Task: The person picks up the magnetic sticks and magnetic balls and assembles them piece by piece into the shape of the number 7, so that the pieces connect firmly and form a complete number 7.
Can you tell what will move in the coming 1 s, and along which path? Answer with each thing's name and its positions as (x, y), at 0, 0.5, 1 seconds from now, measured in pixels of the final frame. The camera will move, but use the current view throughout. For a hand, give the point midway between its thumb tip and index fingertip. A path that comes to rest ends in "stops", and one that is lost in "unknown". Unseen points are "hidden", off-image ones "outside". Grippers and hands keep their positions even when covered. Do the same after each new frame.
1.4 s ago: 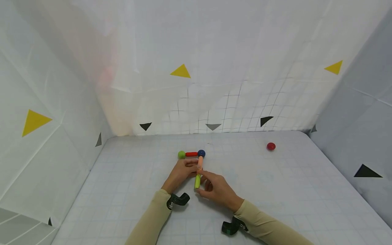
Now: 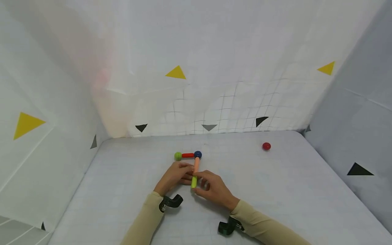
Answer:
left hand: (198, 169) (199, 178) (200, 178)
right hand: (197, 182) (197, 183) (205, 175)

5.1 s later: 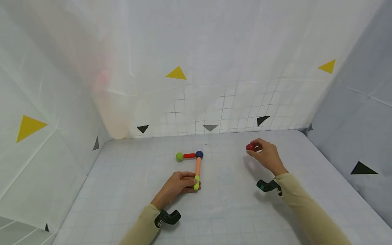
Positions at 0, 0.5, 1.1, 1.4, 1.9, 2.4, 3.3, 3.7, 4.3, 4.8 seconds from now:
red magnetic ball: (250, 148) (241, 152) (234, 157) (230, 160) (222, 167) (217, 171) (205, 186) (198, 193) stops
right hand: (253, 148) (244, 153) (237, 158) (233, 162) (225, 169) (219, 173) (207, 188) (200, 194) (196, 195) (197, 194)

